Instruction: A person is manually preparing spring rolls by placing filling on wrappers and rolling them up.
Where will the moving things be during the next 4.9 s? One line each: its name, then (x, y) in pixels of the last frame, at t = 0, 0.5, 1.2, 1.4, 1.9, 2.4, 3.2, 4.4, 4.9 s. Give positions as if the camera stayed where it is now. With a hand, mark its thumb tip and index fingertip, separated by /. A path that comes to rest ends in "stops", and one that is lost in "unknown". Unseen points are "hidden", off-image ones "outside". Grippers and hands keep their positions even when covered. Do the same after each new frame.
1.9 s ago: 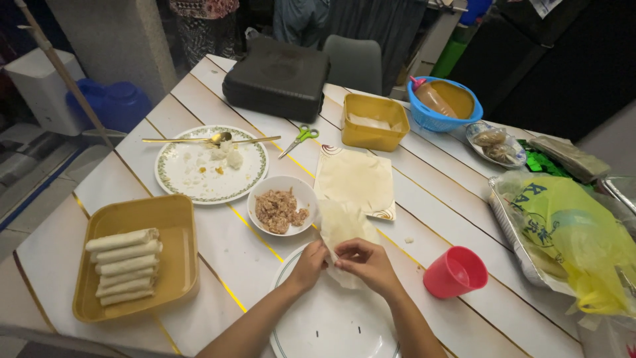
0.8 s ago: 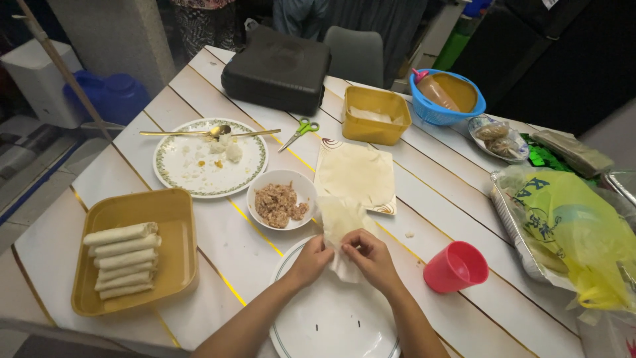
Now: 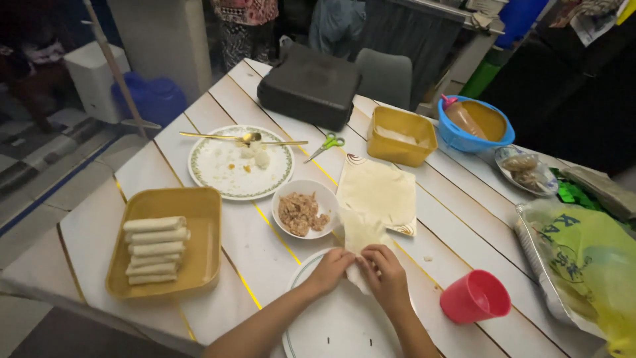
small stack of round spring roll wrappers: (363, 237) (365, 241) (366, 251) (366, 254) (369, 252) (369, 253) stops
left hand: (354, 256)/(351, 267) (360, 260)/(367, 265) (359, 258)/(361, 269) (357, 254)/(363, 261) (360, 263)/(363, 262) (363, 262)/(356, 261) (357, 256)/(355, 265) stops
right hand: (360, 260)/(362, 259) (368, 251)/(368, 256) (368, 252)/(367, 253) (379, 248)/(376, 249) (362, 258)/(363, 255) (366, 255)/(365, 258) (376, 249)/(374, 253) (370, 253)/(368, 256) (371, 250)/(367, 254)

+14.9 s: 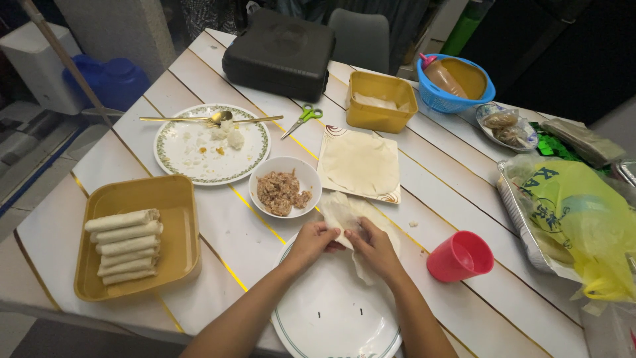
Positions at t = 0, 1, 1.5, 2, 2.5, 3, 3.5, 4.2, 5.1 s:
small stack of round spring roll wrappers: (347, 220) (352, 229) (348, 225) (351, 230) (355, 233) (354, 231) (342, 219) (351, 220) (338, 211)
left hand: (341, 230)/(343, 229) (341, 236)/(342, 219) (352, 241)/(350, 244) (352, 241)/(349, 247) (355, 244)/(352, 250) (363, 248)/(357, 256) (357, 231)/(349, 241) (356, 228)/(350, 245) (360, 233)/(356, 229)
right hand: (346, 234)/(352, 232) (371, 215)/(363, 221) (352, 226)/(354, 227) (360, 220)/(362, 227) (370, 215)/(371, 222) (371, 213)/(369, 220) (350, 237)/(354, 228) (372, 219)/(378, 232) (337, 230)/(345, 215)

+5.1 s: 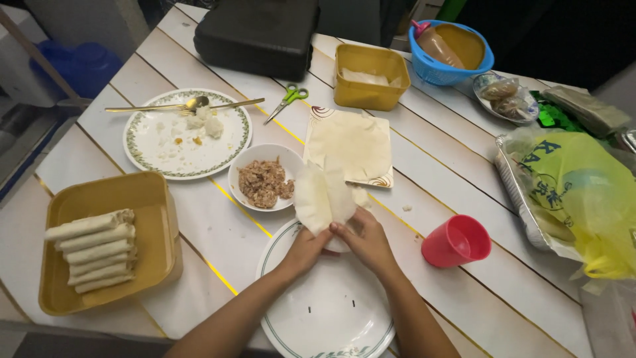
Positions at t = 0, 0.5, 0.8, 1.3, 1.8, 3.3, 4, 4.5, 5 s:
small stack of round spring roll wrappers: (324, 202) (324, 203) (326, 207) (328, 208) (319, 207) (319, 206) (322, 204) (323, 209) (305, 212)
left hand: (347, 226)/(344, 220) (335, 226)/(340, 219) (336, 225)/(338, 221) (331, 220)/(335, 223) (347, 229)/(328, 219) (334, 218)/(326, 219) (336, 218)/(330, 217) (329, 214)/(326, 223) (289, 217)/(293, 202)
right hand: (323, 223)/(332, 206) (332, 218)/(345, 210) (350, 206)/(350, 220) (367, 202)/(362, 202) (353, 208)/(352, 204) (355, 209)/(350, 205) (358, 205)/(351, 203) (356, 207)/(352, 212) (391, 205)/(380, 201)

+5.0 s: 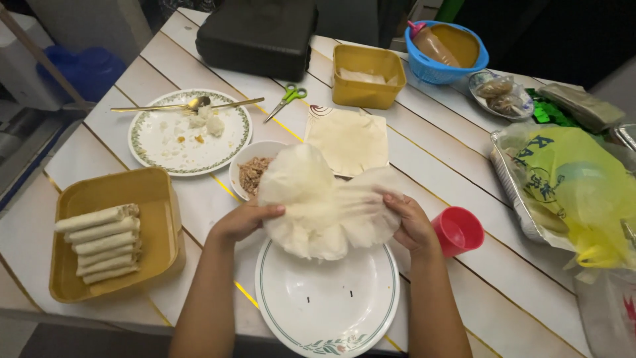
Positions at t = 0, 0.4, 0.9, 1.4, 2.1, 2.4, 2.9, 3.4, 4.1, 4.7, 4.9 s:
small stack of round spring roll wrappers: (302, 202) (280, 198) (261, 197) (259, 196) (208, 177) (240, 159) (324, 115) (347, 130) stops
single thin translucent spring roll wrapper: (368, 207) (355, 204) (352, 201) (353, 200) (365, 198) (351, 216) (338, 267) (368, 254) (323, 249) (317, 263) (326, 266)
left hand: (287, 206)/(291, 194) (259, 201)/(268, 186) (231, 187)/(239, 167) (226, 189)/(234, 165) (201, 189)/(205, 164) (208, 170)/(225, 153) (318, 112)/(323, 107) (355, 189)/(366, 176) (281, 252)/(303, 240) (288, 283)/(293, 266) (315, 309)/(306, 310)
right hand: (385, 196)/(375, 192) (376, 198)/(366, 188) (382, 194)/(371, 186) (386, 192)/(376, 183) (395, 186)/(385, 177) (365, 206)/(360, 211) (336, 239)/(337, 242) (356, 228)/(356, 231) (352, 289)/(340, 270) (346, 291)/(345, 260) (351, 279)/(349, 251)

